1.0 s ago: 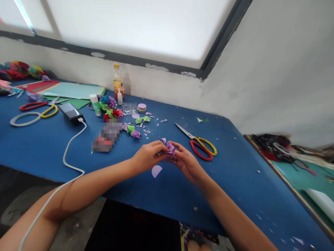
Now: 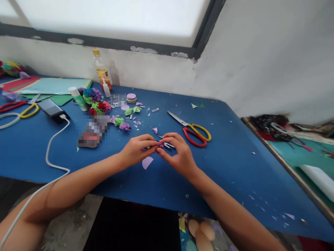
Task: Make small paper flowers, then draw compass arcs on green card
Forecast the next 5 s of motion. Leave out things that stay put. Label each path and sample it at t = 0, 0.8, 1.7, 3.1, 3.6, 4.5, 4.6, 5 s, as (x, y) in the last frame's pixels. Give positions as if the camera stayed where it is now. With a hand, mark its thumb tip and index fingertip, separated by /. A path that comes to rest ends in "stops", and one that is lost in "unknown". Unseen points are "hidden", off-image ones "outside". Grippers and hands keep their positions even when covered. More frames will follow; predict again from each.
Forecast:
left hand: (157, 146)/(160, 146) (158, 147)/(158, 148) (156, 144)/(159, 142) (160, 152)/(155, 149) (159, 142)/(152, 138) (157, 146)/(159, 147) stops
right hand: (159, 147)/(161, 142) (162, 146)/(157, 147) (160, 146)/(161, 144) (165, 142)/(162, 136) (162, 140)/(160, 136) (159, 148)/(159, 149) stops

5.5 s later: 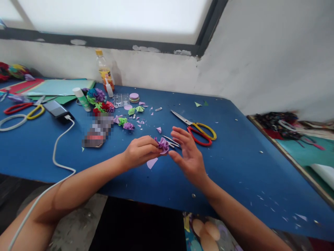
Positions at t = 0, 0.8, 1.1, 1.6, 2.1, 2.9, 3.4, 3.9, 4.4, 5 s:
small purple paper flower: (163, 146) (168, 146) (167, 147) (165, 144) (163, 146) (163, 146) (155, 162) (163, 153) stops
ruffled purple paper flower: (128, 126) (128, 126) (128, 126) (128, 126) (133, 126) (143, 130) (160, 139) (164, 142) stops
left hand: (164, 153)/(160, 153) (163, 150)/(163, 148) (163, 148)/(164, 145) (154, 139)/(154, 134) (135, 128)/(133, 125) (145, 132)/(144, 129) (159, 137)/(159, 137) (162, 142)/(164, 145) (163, 146)/(165, 148) (162, 144)/(163, 144)
right hand: (169, 150)/(168, 135) (165, 152)/(170, 134) (163, 148)/(165, 144) (166, 142)/(166, 144) (166, 143)/(164, 145) (167, 144)/(164, 146) (158, 157)/(156, 160) (167, 147)/(164, 148) (167, 147)/(165, 149) (166, 145)/(166, 144)

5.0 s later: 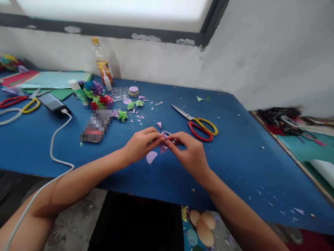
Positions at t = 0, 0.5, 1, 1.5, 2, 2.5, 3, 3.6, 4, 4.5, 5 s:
small purple paper flower: (163, 147) (165, 147) (165, 147) (162, 150) (163, 162) (160, 165) (167, 143) (166, 146) (165, 145) (163, 150) (162, 148)
ruffled purple paper flower: (163, 138) (164, 138) (165, 138) (162, 143) (168, 157) (166, 162) (168, 138) (168, 140) (167, 139) (166, 144) (166, 143)
left hand: (163, 139)/(164, 139) (165, 141)/(167, 139) (163, 142)/(165, 143) (167, 146)/(161, 149) (170, 154)/(162, 156) (169, 150)/(163, 156) (166, 149)/(161, 147) (165, 143)/(162, 142) (161, 140)/(163, 140) (165, 149)/(160, 147) (162, 141)/(162, 136)
right hand: (166, 139)/(167, 139) (169, 141)/(167, 142) (168, 141)/(166, 141) (168, 144)/(163, 148) (172, 146)/(161, 146) (172, 149)/(166, 154) (174, 139)/(171, 141) (173, 140)/(170, 141) (171, 140)/(169, 141) (168, 145)/(167, 146) (170, 141)/(168, 143)

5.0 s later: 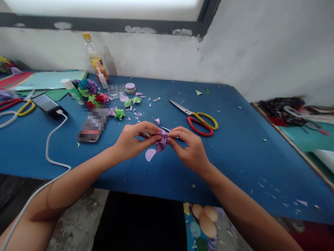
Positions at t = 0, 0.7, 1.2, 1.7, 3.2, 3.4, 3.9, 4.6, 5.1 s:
small purple paper flower: (160, 145) (158, 144) (158, 145) (157, 143) (157, 149) (158, 149) (158, 149) (156, 153) (153, 145)
ruffled purple paper flower: (162, 139) (160, 138) (160, 138) (159, 137) (161, 140) (161, 142) (161, 144) (161, 148) (158, 141)
left hand: (159, 137)/(159, 133) (161, 136)/(158, 136) (162, 136)/(156, 136) (160, 135)/(158, 134) (160, 139)/(162, 141) (161, 140)/(163, 139) (159, 142)/(164, 139) (163, 145)/(148, 130) (161, 134)/(148, 125)
right hand: (168, 137)/(166, 140) (166, 138)/(165, 139) (168, 137)/(166, 139) (166, 138)/(167, 137) (165, 140)/(164, 139) (165, 142)/(164, 141) (165, 143)/(163, 143) (165, 140)/(161, 142) (163, 143)/(159, 131)

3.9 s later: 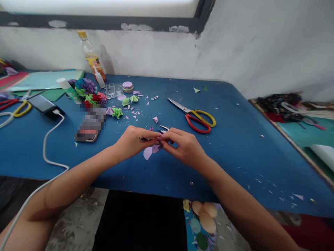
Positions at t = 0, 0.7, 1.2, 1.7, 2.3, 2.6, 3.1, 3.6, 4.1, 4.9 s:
small purple paper flower: (156, 147) (154, 151) (150, 143) (150, 138) (156, 129) (156, 128) (155, 125) (154, 127) stops
ruffled purple paper flower: (159, 142) (159, 145) (156, 138) (156, 133) (164, 126) (164, 127) (161, 126) stops
folded purple paper petal: hidden hidden hidden hidden hidden hidden hidden hidden (152, 142) (163, 157)
left hand: (157, 140)/(161, 137) (161, 142)/(146, 128) (158, 132)/(145, 124) (153, 122)/(151, 124) (154, 137)/(152, 123) (156, 129)/(153, 125) (156, 126)/(149, 123) (155, 128)/(146, 126) (154, 126)/(146, 125) (158, 133)/(152, 129)
right hand: (162, 140)/(161, 141) (162, 138)/(158, 139) (160, 140)/(156, 129) (160, 132)/(158, 126) (167, 124)/(165, 120) (167, 126)/(165, 121) (166, 127)/(165, 121) (164, 133)/(164, 122) (164, 133)/(165, 125) (163, 131)/(165, 125)

